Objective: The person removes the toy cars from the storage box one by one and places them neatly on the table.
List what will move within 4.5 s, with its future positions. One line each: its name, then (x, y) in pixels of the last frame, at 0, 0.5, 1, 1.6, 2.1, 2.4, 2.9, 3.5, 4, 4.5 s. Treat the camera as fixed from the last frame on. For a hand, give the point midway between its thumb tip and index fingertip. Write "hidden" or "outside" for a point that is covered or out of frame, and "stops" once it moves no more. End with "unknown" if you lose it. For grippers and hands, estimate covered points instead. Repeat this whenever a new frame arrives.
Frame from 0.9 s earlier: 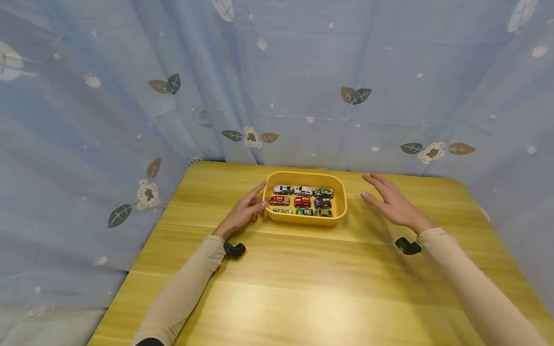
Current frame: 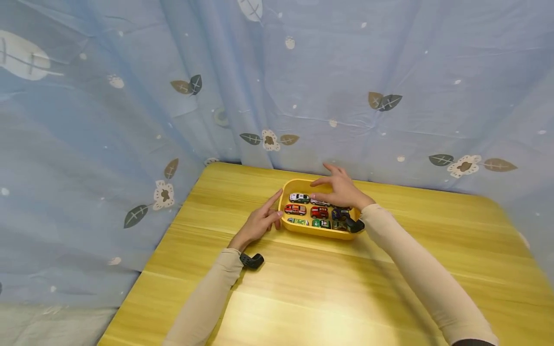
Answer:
white and black toy police car: (299, 198) (299, 198) (297, 197) (298, 192) (318, 184) (341, 179) (371, 182) (382, 199) (380, 203) (380, 204)
right hand: (310, 191) (301, 195) (297, 198) (298, 194) (318, 185) (341, 180) (372, 183) (381, 201) stops

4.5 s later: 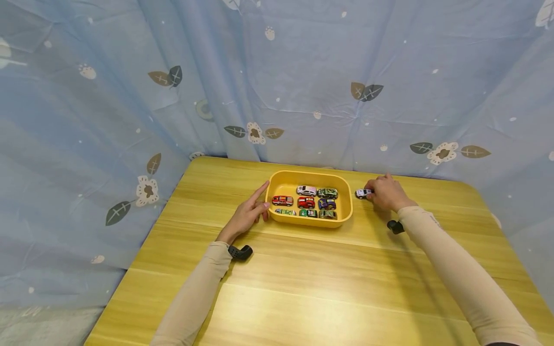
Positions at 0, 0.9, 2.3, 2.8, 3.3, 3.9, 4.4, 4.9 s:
red and orange toy car: (282, 200) (282, 200) (282, 200) (280, 201) (280, 201) (281, 201) (283, 200) (300, 192)
right hand: (365, 194) (356, 179) (286, 189) (280, 197) (281, 203) (281, 203) (283, 200) (300, 193)

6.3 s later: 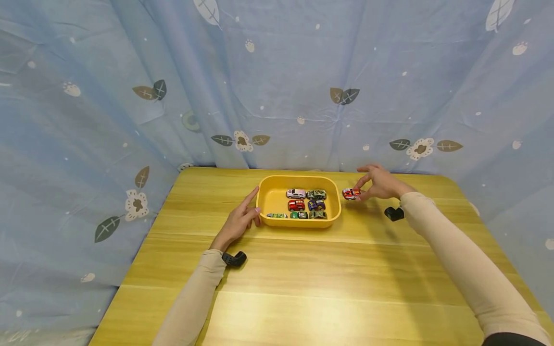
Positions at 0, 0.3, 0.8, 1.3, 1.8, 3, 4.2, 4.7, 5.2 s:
red and orange toy car: (352, 194) (357, 199) (355, 203) stops
right hand: (354, 196) (358, 201) (357, 204) (355, 207) (354, 207) (307, 189) (279, 215) stops

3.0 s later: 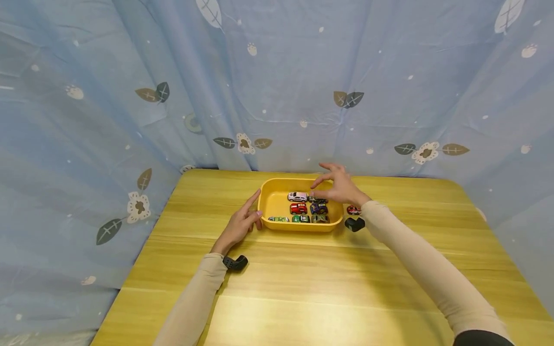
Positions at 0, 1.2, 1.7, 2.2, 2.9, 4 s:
lime green and blue toy car: (279, 219) (279, 219) (278, 218) (278, 217) (287, 200) (361, 200)
right hand: (309, 193) (281, 219) (280, 219) (280, 219) (288, 200) (361, 201)

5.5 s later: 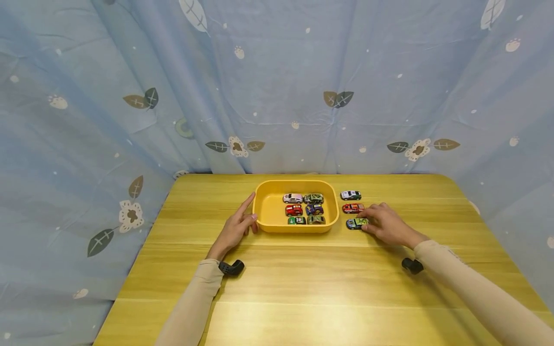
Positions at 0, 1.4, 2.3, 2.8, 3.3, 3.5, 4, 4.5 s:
right hand: (358, 223) (337, 184) (301, 192) (295, 195) (292, 196) stops

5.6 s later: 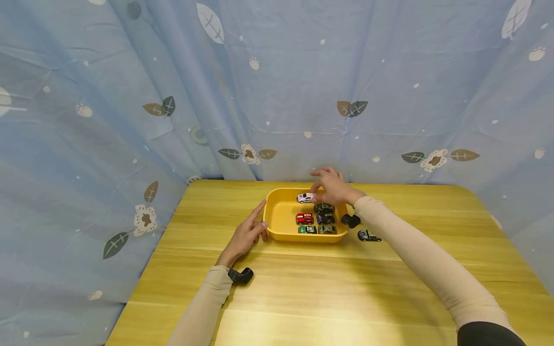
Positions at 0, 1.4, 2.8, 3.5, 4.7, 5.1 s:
white and pink toy car: (306, 198) (368, 190) (393, 206) (391, 205) hidden (389, 207)
right hand: (308, 199) (371, 192) (395, 205) (393, 204) (322, 187) (308, 202)

